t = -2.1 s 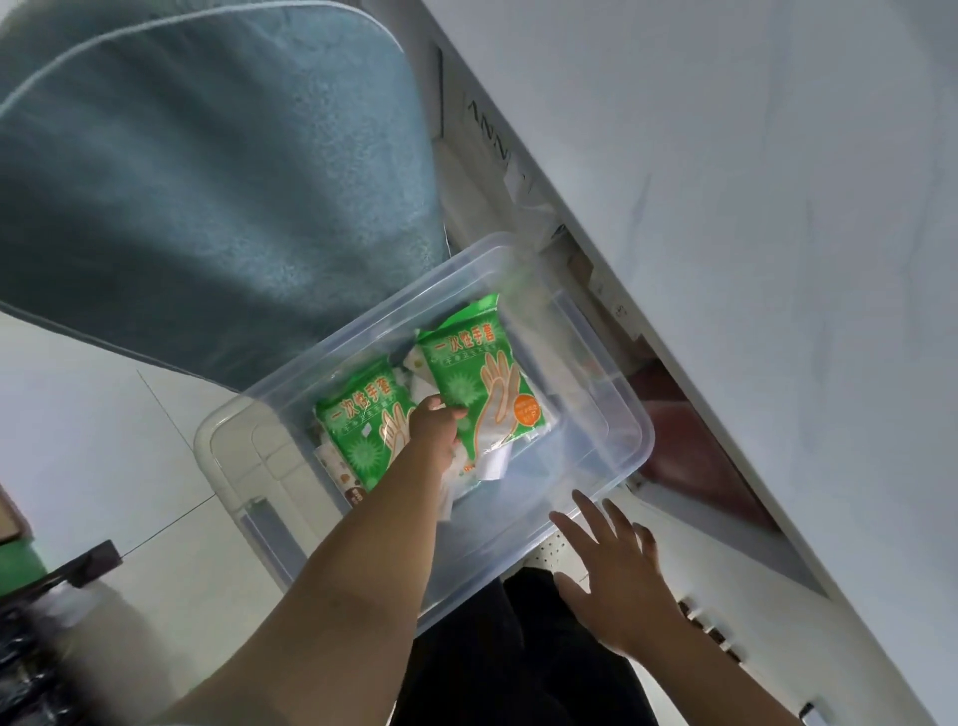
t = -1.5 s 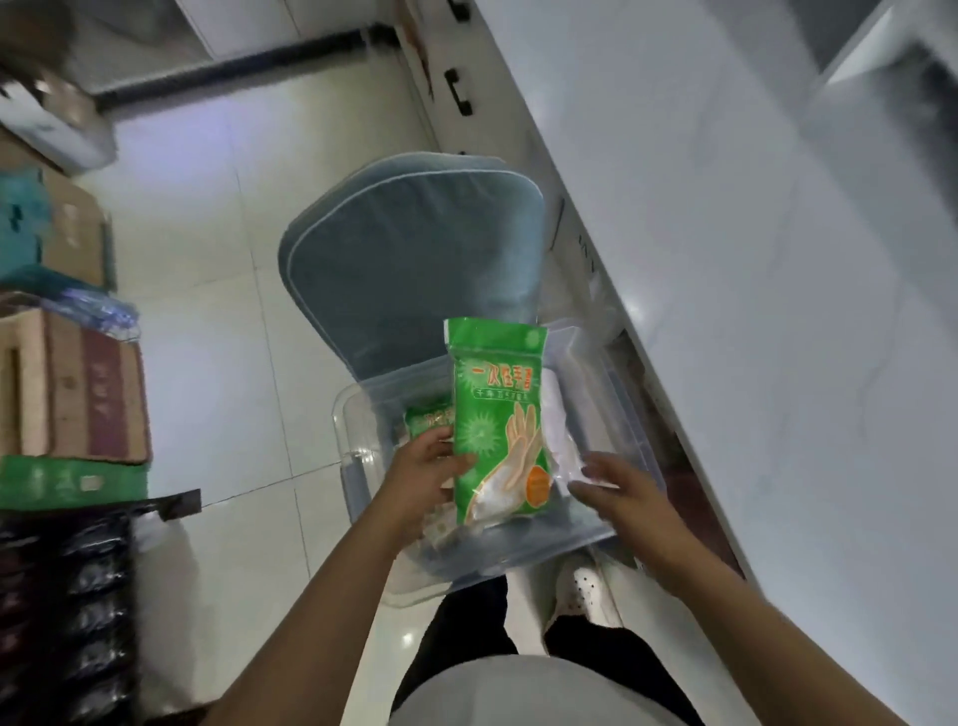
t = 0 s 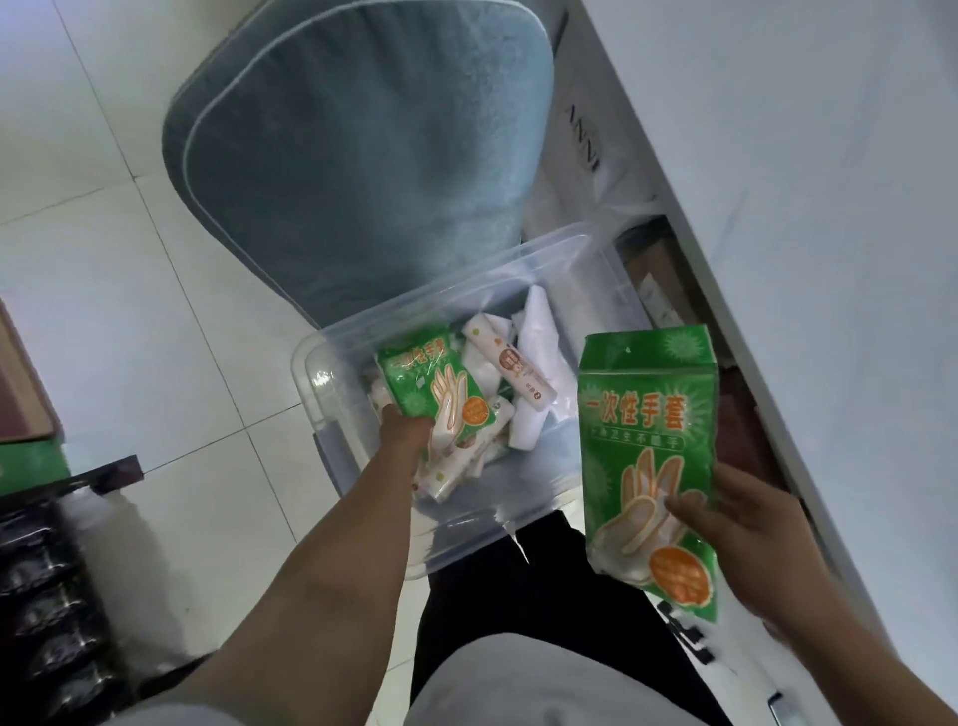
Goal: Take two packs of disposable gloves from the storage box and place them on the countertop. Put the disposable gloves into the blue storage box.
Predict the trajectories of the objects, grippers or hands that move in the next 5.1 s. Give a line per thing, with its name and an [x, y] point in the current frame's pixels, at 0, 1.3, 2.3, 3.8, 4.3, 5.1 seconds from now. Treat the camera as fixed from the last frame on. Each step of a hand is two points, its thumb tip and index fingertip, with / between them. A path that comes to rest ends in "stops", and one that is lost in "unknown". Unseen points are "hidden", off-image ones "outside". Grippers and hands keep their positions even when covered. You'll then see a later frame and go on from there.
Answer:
green disposable glove pack: [650, 467] [823, 440] outside hidden hidden hidden
green disposable glove pack with price sticker: [434, 392] [458, 396] [905, 435] outside outside outside
left hand: [434, 419]/[407, 412] [443, 399]/[425, 374] [845, 433]/[830, 351] outside/[927, 374] outside outside
right hand: [669, 501]/[661, 471] [848, 503]/[811, 454] outside outside outside outside

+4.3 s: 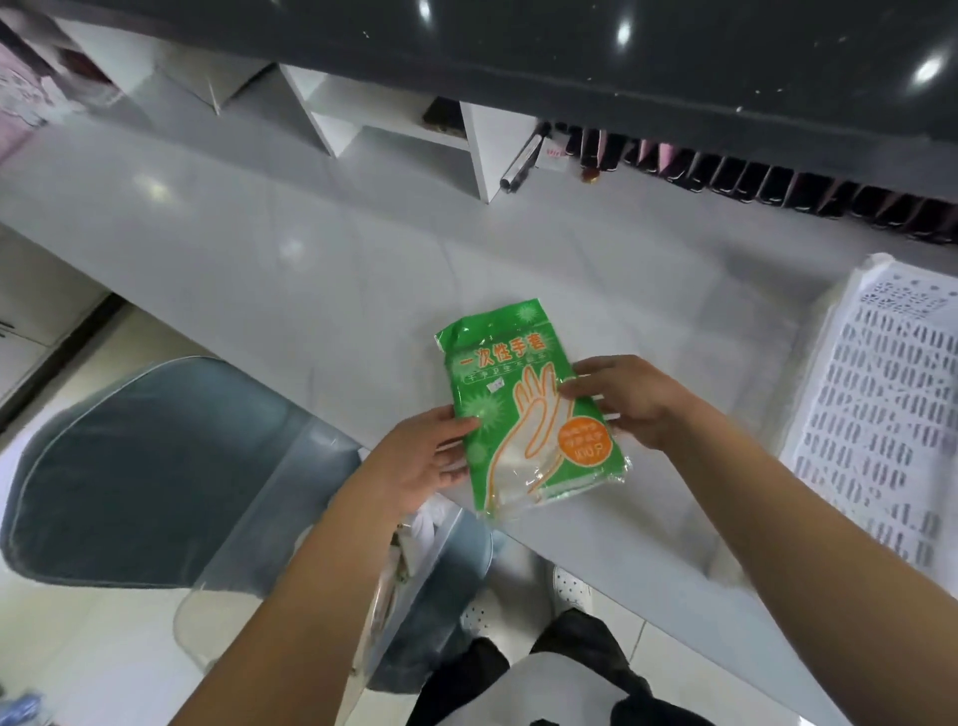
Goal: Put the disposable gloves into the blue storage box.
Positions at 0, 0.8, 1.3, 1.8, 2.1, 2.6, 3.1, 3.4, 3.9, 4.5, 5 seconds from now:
green disposable glove pack with price sticker: [528, 407] outside outside outside outside outside outside outside outside stops
left hand: [478, 430]/[482, 413] outside outside outside outside outside outside outside outside outside outside
right hand: [561, 392]/[560, 378] outside outside unknown

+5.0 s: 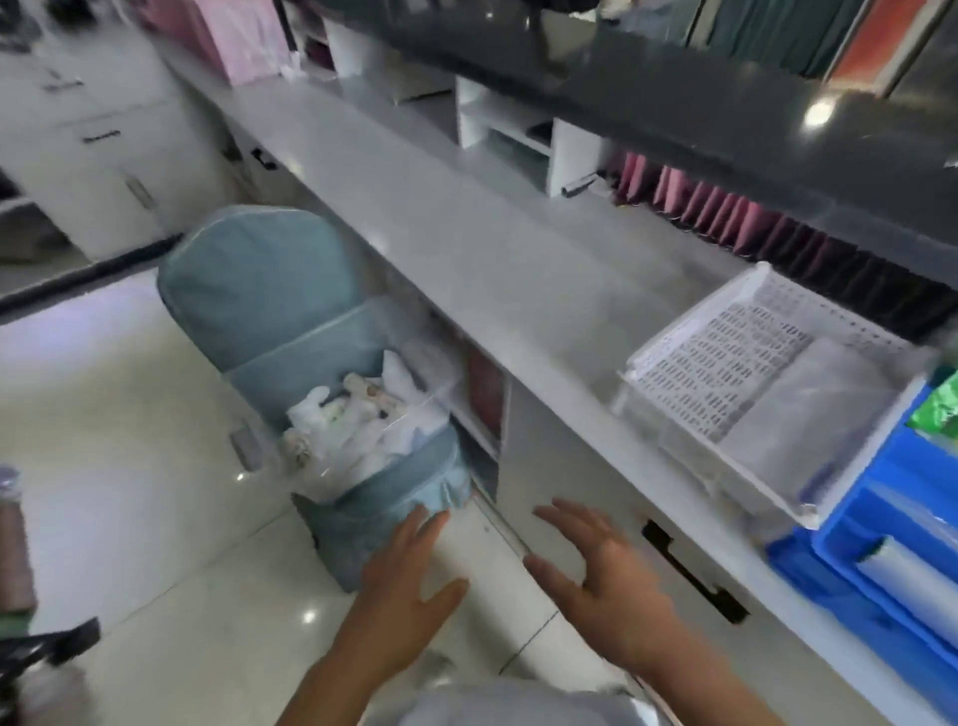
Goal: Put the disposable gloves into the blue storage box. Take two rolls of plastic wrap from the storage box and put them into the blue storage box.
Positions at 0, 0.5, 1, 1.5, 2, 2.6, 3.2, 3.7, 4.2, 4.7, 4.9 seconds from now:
plastic wrap roll: hidden [356, 443] [356, 443] [356, 443] [360, 436] [331, 400] [283, 407] [273, 404] [210, 367] [246, 399] [284, 417]
plastic wrap roll: [374, 395] [374, 395] [374, 395] [374, 395] [374, 395] [374, 395] [370, 389] [371, 391] [324, 362] [345, 437] [392, 484]
left hand: [471, 578]/[452, 505] [317, 546]/[295, 503] [273, 423]/[264, 411] [341, 437]/[332, 437] [357, 450]/[347, 438] [338, 409]/[325, 403] [297, 402]/[276, 402] [281, 396]/[265, 401] [221, 364]/[211, 358] [244, 418]/[266, 389] [276, 453]/[300, 401]
right hand: [536, 553]/[536, 501] [352, 477]/[361, 448] [360, 393]/[371, 386] [368, 411]/[387, 417] [376, 418]/[392, 429] [372, 416]/[388, 416] [369, 398]/[381, 388] [371, 406]/[384, 393] [315, 377]/[330, 369] [325, 463]/[349, 444] [362, 507]/[394, 486]

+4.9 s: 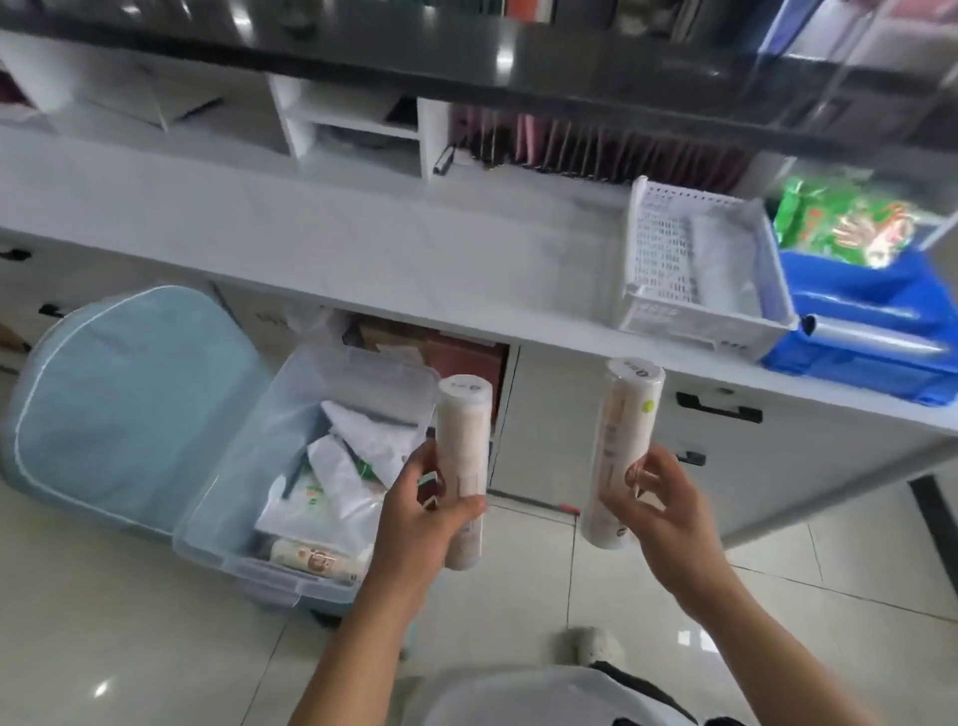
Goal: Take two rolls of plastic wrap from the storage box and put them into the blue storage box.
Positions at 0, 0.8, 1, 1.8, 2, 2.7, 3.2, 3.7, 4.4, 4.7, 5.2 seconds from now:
plastic wrap roll: [461, 472] [843, 458] [854, 392] [793, 287] [797, 286] [793, 289] [815, 279] [895, 320] [910, 330] stops
plastic wrap roll: [621, 452] outside outside [911, 334] [919, 337] [885, 347] [889, 351] [937, 346] stops
left hand: [492, 504]/[463, 447] [904, 485]/[890, 425] [942, 407]/[876, 359] [843, 276]/[811, 271] [846, 276]/[815, 268] [836, 284]/[814, 270] [857, 279]/[833, 249] [909, 318]/[938, 294] [930, 337]/[925, 285] [837, 350]/[833, 277] [836, 350]/[817, 293]
right hand: [605, 489]/[614, 455] outside outside [939, 344]/[901, 333] [938, 347]/[896, 333] [912, 356]/[886, 352] [913, 362]/[901, 372] outside outside outside outside

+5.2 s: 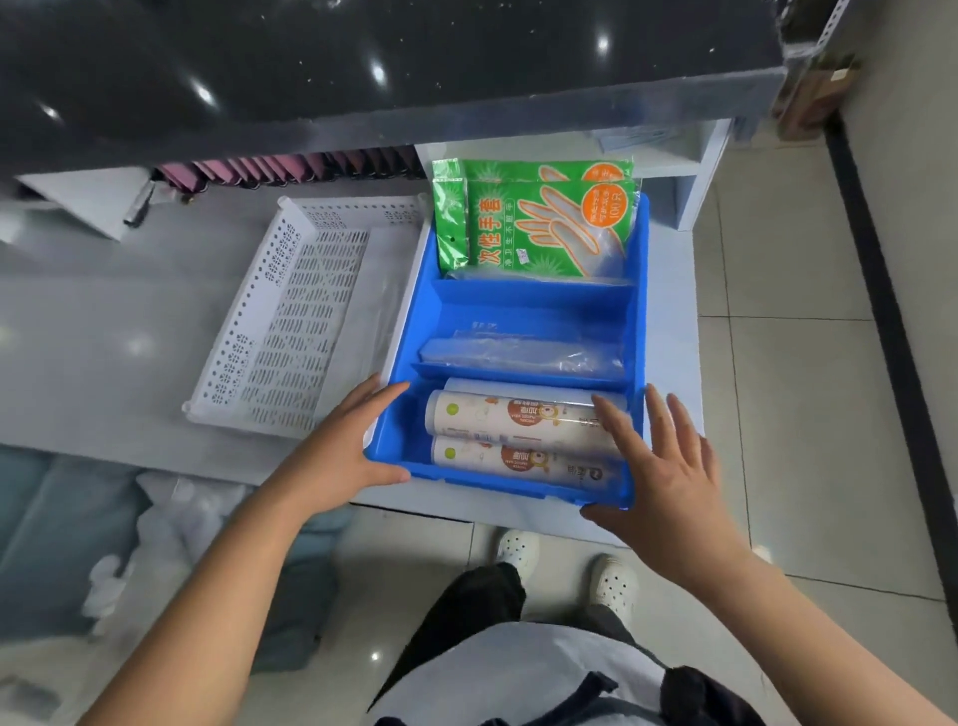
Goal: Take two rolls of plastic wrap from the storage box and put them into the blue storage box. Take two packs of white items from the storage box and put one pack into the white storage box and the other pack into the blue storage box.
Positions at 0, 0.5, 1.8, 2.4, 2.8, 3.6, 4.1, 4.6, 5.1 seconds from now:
banded bundle of white plastic bags: hidden [156, 561] [156, 561] [156, 561] [165, 558] [88, 566] outside outside outside
left hand: [410, 474]/[409, 378] [322, 594]/[269, 505] outside [123, 601]/[124, 601] [153, 570]/[148, 565] [81, 580]/[76, 579] outside outside outside
right hand: [576, 500]/[604, 390] [335, 607]/[343, 501] [39, 561]/[62, 536] [139, 551]/[154, 538] [143, 545]/[154, 534] [144, 550]/[165, 538] outside outside outside

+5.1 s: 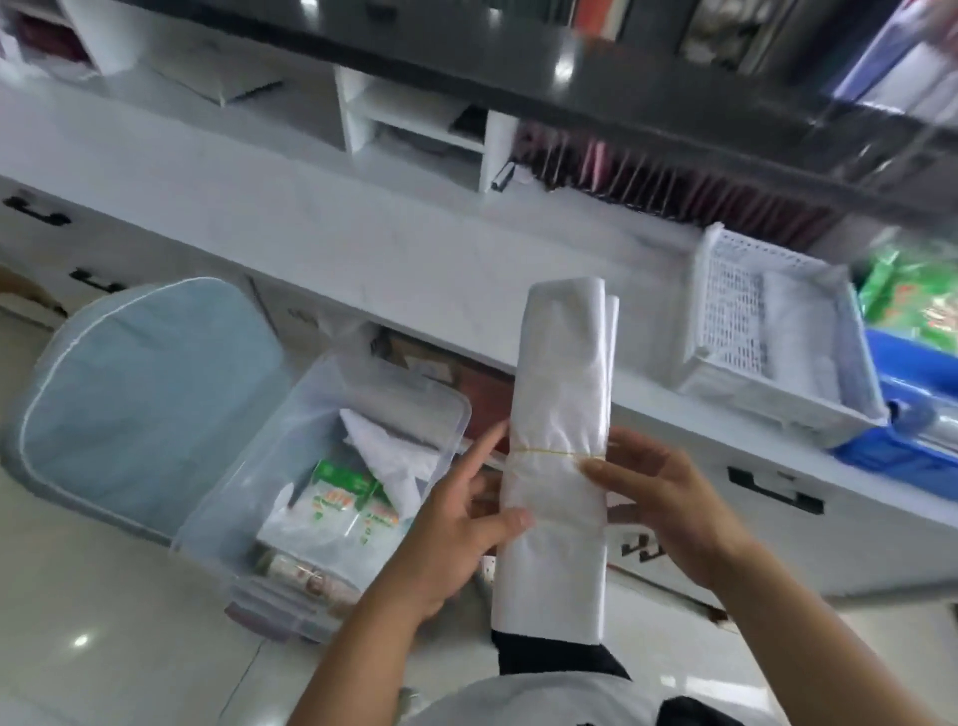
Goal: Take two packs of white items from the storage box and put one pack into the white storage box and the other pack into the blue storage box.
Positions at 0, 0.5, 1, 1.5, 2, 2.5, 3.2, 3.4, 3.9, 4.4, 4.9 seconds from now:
banded bundle of white plastic bags: [558, 457] [748, 353] [789, 313] [724, 311] [723, 309] [723, 309] hidden hidden hidden hidden hidden
left hand: [533, 512]/[515, 422] [719, 384]/[718, 310] [715, 300]/[710, 290] [698, 310]/[706, 287] [706, 307]/[694, 291] [473, 511]/[410, 502] [355, 562]/[322, 551] [356, 530]/[324, 520] [327, 546]/[277, 531] [330, 541]/[324, 540] [326, 547]/[311, 538]
right hand: [593, 464]/[574, 441] [761, 375]/[798, 314] [803, 313]/[809, 284] [738, 334]/[742, 298] [733, 328]/[731, 302] [565, 439]/[549, 398] [411, 500]/[416, 487] [414, 476]/[423, 468] [416, 472]/[417, 464] [409, 470]/[411, 461] [358, 468]/[392, 441]

